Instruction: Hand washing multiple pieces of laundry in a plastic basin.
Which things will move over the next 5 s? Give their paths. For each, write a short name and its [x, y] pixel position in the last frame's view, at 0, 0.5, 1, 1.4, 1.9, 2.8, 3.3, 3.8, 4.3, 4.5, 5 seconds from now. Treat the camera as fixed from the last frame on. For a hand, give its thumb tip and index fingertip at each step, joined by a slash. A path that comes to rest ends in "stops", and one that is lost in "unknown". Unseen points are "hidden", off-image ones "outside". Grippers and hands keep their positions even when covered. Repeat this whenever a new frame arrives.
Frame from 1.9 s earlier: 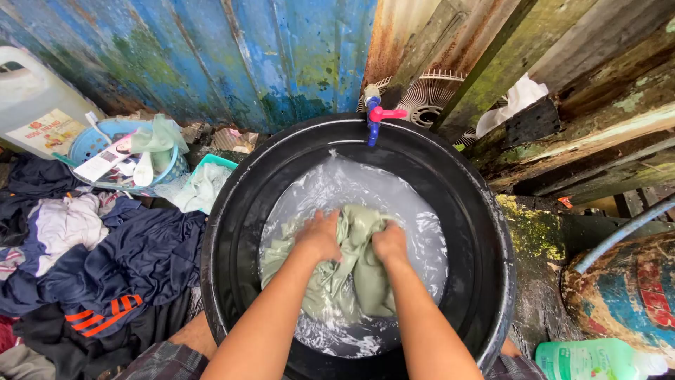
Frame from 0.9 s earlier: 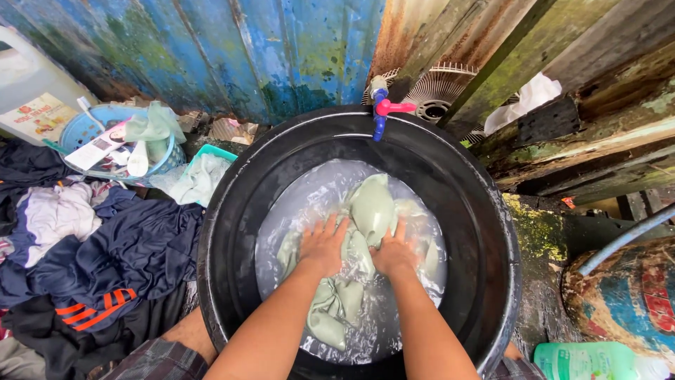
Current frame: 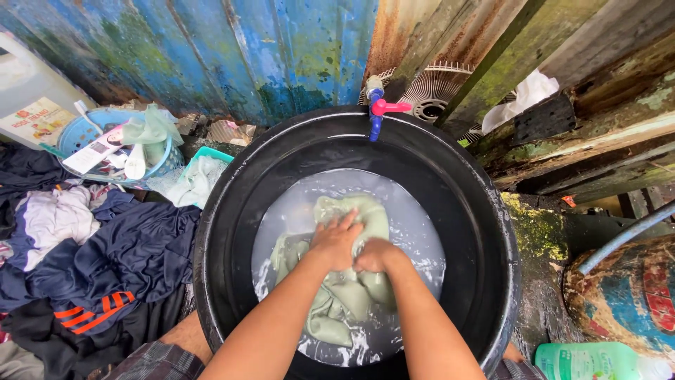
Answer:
pale green shirt with yellow print: [340, 269] [331, 266] [347, 229] [361, 230] [352, 282] [337, 254] [348, 251] [345, 271] [342, 245] [334, 240] [345, 229]
left hand: [354, 266]/[362, 225] [345, 258]/[358, 248] [324, 285]/[335, 228] [328, 246]/[338, 228] [334, 281]/[344, 275] [343, 273]/[347, 211] [341, 266]/[348, 229] [331, 255]/[339, 229] [325, 214]/[324, 211] [341, 261]/[329, 237] [308, 223]/[312, 211]
right hand: [359, 270]/[367, 266] [348, 286]/[360, 275] [393, 207]/[411, 198] [367, 264]/[377, 213] [375, 260]/[372, 257] [354, 283]/[371, 224] [375, 269]/[379, 234] [364, 264]/[367, 238] [367, 236]/[381, 229] [352, 280]/[372, 257] [399, 239]/[402, 213]

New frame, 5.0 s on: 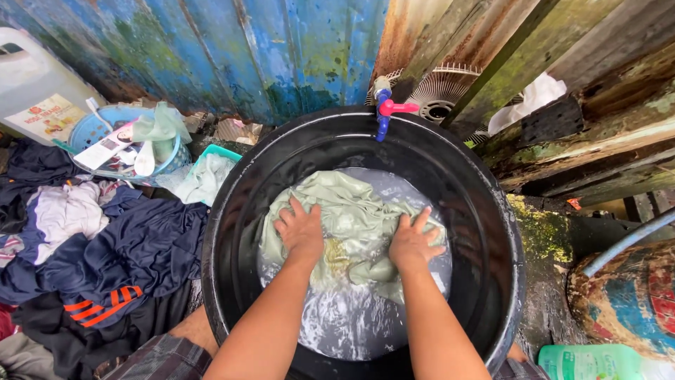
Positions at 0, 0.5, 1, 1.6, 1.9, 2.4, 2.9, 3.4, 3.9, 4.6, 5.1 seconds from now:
pale green shirt with yellow print: [348, 230] [351, 236] [347, 224] [356, 225] [349, 228] [345, 240] [348, 271] [354, 267] [354, 241] [362, 253] [375, 261]
left hand: [312, 224]/[316, 212] [326, 208]/[326, 193] [319, 193]/[307, 173] [333, 188]/[333, 189] [314, 198]/[302, 189] [331, 233]/[333, 231] [339, 235]/[327, 196] [332, 249]/[337, 224] [297, 195]/[296, 189] [328, 267]/[331, 235] [360, 333]/[361, 268]
right hand: [402, 241]/[405, 216] [354, 261]/[363, 218] [364, 201]/[359, 203] [391, 207]/[394, 192] [362, 249]/[369, 230] [378, 245]/[364, 212] [339, 320]/[317, 318] [315, 308]/[338, 302] [381, 266]/[386, 248] [380, 310]/[380, 302] [413, 307]/[409, 295]

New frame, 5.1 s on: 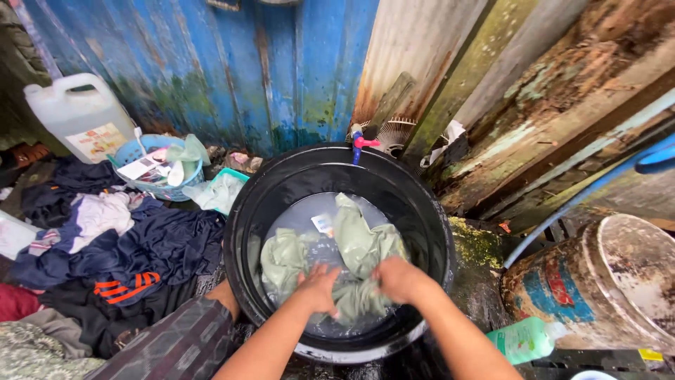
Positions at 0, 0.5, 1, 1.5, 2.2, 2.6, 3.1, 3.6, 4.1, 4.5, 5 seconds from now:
pale green shirt with yellow print: [348, 259] [366, 229] [385, 211] [392, 217] [367, 220] [413, 169] [407, 169] [334, 120] [343, 168] [319, 170] [308, 148]
left hand: [335, 318]/[337, 268] [397, 260]/[332, 206] [364, 200]/[371, 153] [439, 217]/[419, 151] [395, 178]/[385, 161] [396, 236]/[403, 176] [387, 206]/[392, 188] [363, 156]/[360, 130] [365, 178]/[376, 180] [362, 190]/[358, 190] [325, 174]/[318, 178]
right hand: [377, 292]/[374, 285] [405, 192]/[399, 181] [463, 230]/[457, 218] [356, 229]/[366, 190] [354, 203]/[366, 190] [393, 182]/[404, 160] [395, 185]/[401, 160] [360, 214]/[350, 205] [431, 166]/[393, 153] [382, 186]/[373, 187] [350, 201]/[347, 206]

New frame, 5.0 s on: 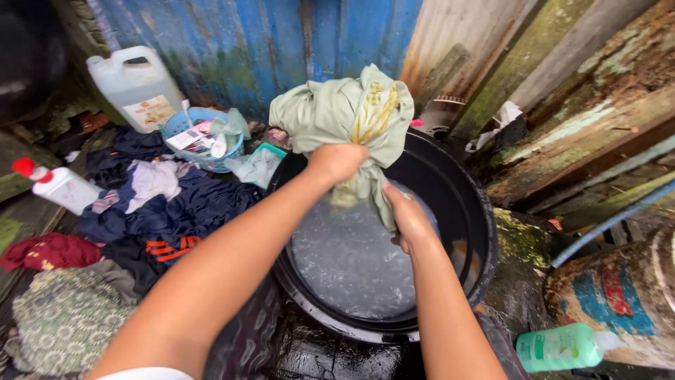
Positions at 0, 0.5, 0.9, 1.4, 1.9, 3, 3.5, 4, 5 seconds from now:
pale green shirt with yellow print: [346, 127] outside outside outside outside hidden hidden hidden hidden
olive floral patterned garment: [65, 319] [65, 319] [65, 319] [65, 319] [74, 349] [190, 105] [350, 275] [358, 263] [356, 253]
left hand: [362, 154]/[354, 159] outside outside outside [97, 356]/[9, 358] outside [313, 248]/[319, 219] [343, 293]/[365, 234] [334, 235]/[343, 222]
right hand: [388, 183]/[383, 188] [339, 214]/[337, 212] [192, 323]/[191, 294] unknown

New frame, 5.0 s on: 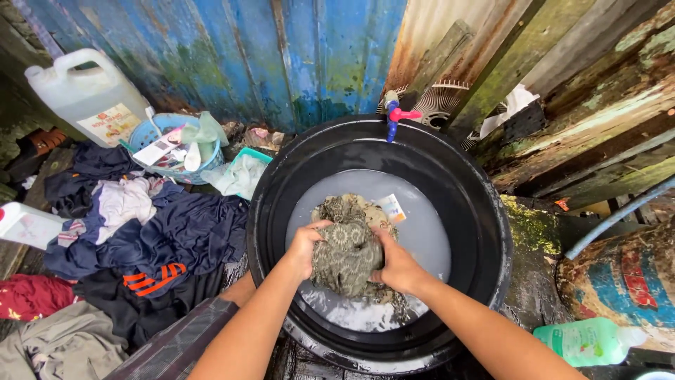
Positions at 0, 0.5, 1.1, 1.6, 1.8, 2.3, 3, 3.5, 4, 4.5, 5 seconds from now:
olive floral patterned garment: [348, 251] [363, 251] [369, 250] [368, 248] [359, 241] [358, 180] [360, 254] [361, 262] [362, 259] [362, 259] [387, 248]
left hand: [321, 236]/[331, 220] [329, 232]/[321, 221] [333, 239]/[332, 219] [338, 246]/[342, 230] [314, 233]/[315, 216] [308, 122]/[325, 76] [332, 269]/[332, 237] [349, 283]/[357, 232] [350, 276]/[346, 252] [345, 240]/[348, 236] [356, 256]/[355, 248]
right hand: [370, 275]/[376, 230] [407, 227]/[399, 214] [425, 243]/[417, 215] [421, 283]/[415, 261] [431, 275]/[428, 266] [412, 207]/[400, 199] [403, 280]/[408, 243] [371, 290]/[370, 239] [387, 281]/[392, 271] [398, 245]/[385, 240] [434, 210]/[429, 198]

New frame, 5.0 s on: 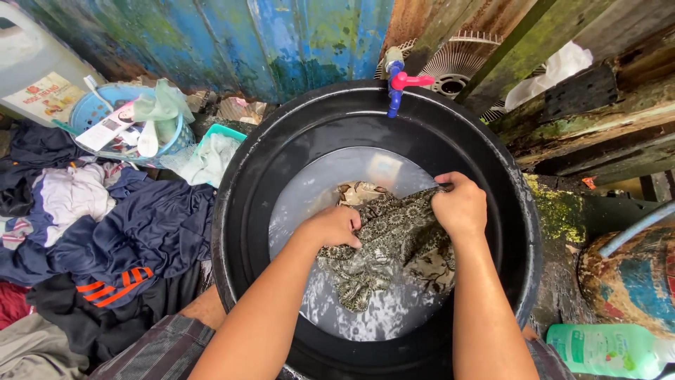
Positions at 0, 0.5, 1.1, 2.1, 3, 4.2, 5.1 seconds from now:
olive floral patterned garment: [388, 237] [372, 232] [386, 223] [384, 215] [398, 211] [364, 238] [355, 256]
left hand: [352, 244]/[352, 234] [347, 179]/[355, 173] [353, 225]/[348, 209] [362, 225]/[353, 214] [336, 208]/[333, 205] [360, 251]/[354, 250] [344, 235]/[345, 235]
right hand: [444, 194]/[439, 179] [407, 208]/[419, 170] [452, 159]/[445, 162] [429, 170]/[434, 169] [520, 164]/[500, 176] [385, 251]/[388, 250] [375, 249]/[379, 250]

